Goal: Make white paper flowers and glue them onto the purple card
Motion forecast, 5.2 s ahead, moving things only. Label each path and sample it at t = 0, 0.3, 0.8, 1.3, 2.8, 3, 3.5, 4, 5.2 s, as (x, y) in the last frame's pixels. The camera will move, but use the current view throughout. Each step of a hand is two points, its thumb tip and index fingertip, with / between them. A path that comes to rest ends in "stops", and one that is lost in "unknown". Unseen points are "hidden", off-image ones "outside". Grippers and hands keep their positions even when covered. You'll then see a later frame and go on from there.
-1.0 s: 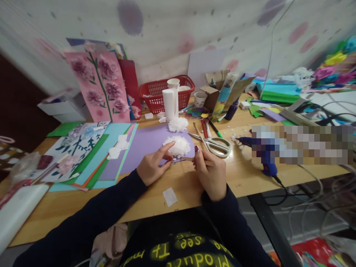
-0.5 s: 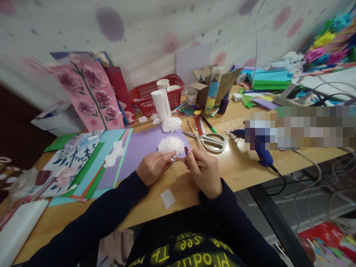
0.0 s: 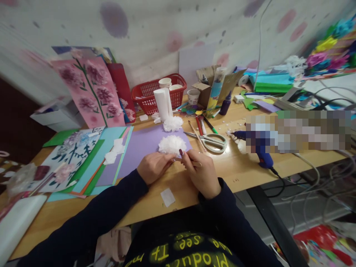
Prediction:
wooden craft stick: (188, 162) (189, 162) (175, 161) (186, 169) (182, 174) (181, 175) (182, 174) (192, 165) (181, 160)
white tissue square: (167, 197) (167, 197) (167, 197) (167, 197) (167, 181) stops
left hand: (171, 162)/(174, 157) (168, 165)/(170, 163) (166, 168)/(168, 167) (169, 183)/(168, 176) (166, 179)/(161, 181) (163, 181)/(162, 183) (157, 194)/(153, 195) (165, 164)/(163, 153) (160, 159)/(159, 147)
right hand: (183, 153)/(185, 165) (183, 154)/(185, 165) (179, 157)/(182, 167) (197, 155)/(191, 174) (185, 159)/(187, 179) (186, 159)/(188, 179) (189, 158)/(189, 179) (206, 151)/(196, 171) (187, 152)/(186, 167)

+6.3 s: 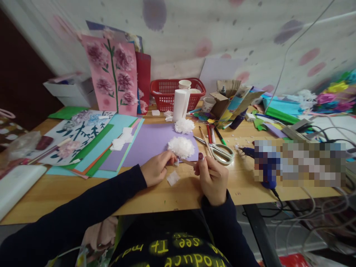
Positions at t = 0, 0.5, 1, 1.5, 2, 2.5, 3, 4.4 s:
wooden craft stick: (193, 164) (190, 167) (190, 167) (186, 162) (186, 162) (200, 148) (184, 147) (226, 144)
left hand: (160, 170)/(170, 167) (157, 168)/(165, 169) (157, 169)/(165, 169) (158, 170)/(165, 169) (158, 170)/(164, 167) (155, 172)/(156, 184) (166, 179)/(167, 188) (108, 115)/(106, 118)
right hand: (201, 157)/(198, 172) (195, 160)/(193, 174) (197, 161)/(194, 174) (191, 160)/(191, 172) (194, 160)/(190, 171) (195, 162)/(187, 153) (180, 160)/(178, 168) (220, 153)/(216, 165)

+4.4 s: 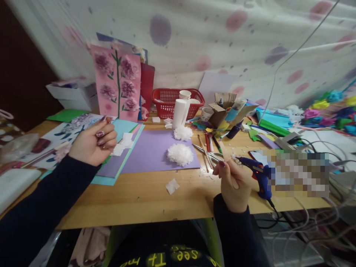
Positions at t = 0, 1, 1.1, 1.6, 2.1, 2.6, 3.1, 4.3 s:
wooden craft stick: (225, 154) (175, 142) (171, 144) (183, 125) (176, 124) (220, 117) (197, 120) (170, 133)
left hand: (112, 121)/(111, 124) (88, 92)/(123, 109) (108, 102)/(113, 112) (159, 121)/(174, 136) (168, 112)/(165, 136) (143, 124)/(146, 132) (141, 108)/(159, 112) (137, 142)/(140, 147)
right hand: (219, 162)/(215, 174) (173, 160)/(168, 146) (170, 163)/(165, 149) (181, 147)/(176, 144) (179, 130)/(176, 133) (215, 125)/(216, 136) (181, 136)/(181, 125) (173, 159)/(151, 142)

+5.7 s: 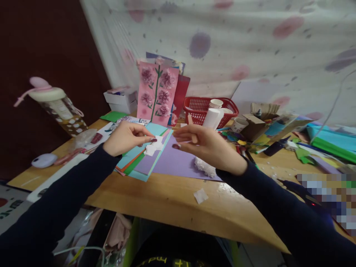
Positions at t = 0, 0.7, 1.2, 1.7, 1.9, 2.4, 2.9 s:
wooden craft stick: (192, 128) (183, 125) (176, 122) (253, 199) (244, 200) (219, 184) (216, 182)
white tissue square: (201, 196) (201, 196) (201, 196) (201, 199) (201, 185) (204, 176) hidden
left hand: (156, 138)/(151, 139) (134, 143)/(144, 138) (132, 124)/(127, 126) (201, 194)/(200, 192) (201, 180)/(201, 180) (201, 171)/(205, 173) (196, 175)/(192, 165)
right hand: (175, 146)/(175, 136) (153, 150)/(150, 146) (176, 133)/(169, 138) (333, 228)/(247, 208) (289, 206)/(239, 202) (228, 186)/(218, 187) (213, 188)/(210, 188)

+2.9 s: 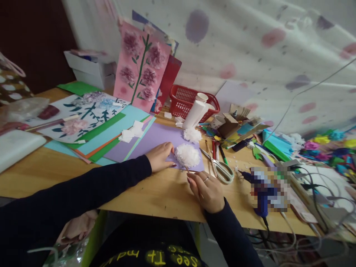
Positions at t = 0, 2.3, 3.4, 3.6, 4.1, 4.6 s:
wooden craft stick: (194, 172) (280, 156) (199, 171) (195, 172) (199, 173) (203, 175)
white tissue square: hidden (129, 134) (182, 164) (178, 166) (184, 167) (184, 166)
left hand: (174, 164)/(172, 155) (134, 128)/(129, 127) (184, 171)/(180, 156) (181, 177)/(180, 162) (180, 173)/(185, 164) (178, 166)/(186, 166)
right hand: (190, 177)/(187, 177) (277, 194)/(256, 172) (186, 174)/(190, 181) (179, 175)/(188, 183) (187, 173)/(192, 180) (189, 172)/(197, 181)

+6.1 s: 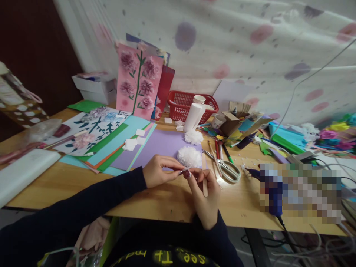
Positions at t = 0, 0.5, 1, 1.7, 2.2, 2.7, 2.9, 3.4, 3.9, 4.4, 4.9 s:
white tissue square: (185, 171) (186, 171) (184, 170) (185, 171) (182, 167) (182, 167) (181, 161) (180, 160) (183, 174) stops
white tissue square: hidden hidden hidden hidden hidden hidden (183, 170) (180, 183) stops
left hand: (180, 171)/(186, 172) (180, 172)/(187, 170) (181, 172)/(185, 169) (181, 173)/(186, 168) (175, 164)/(183, 165) (181, 166)/(182, 166) (182, 162)/(179, 162) (181, 168)/(179, 154) (186, 185)/(186, 172) (184, 184)/(188, 169) (186, 179)/(185, 161)

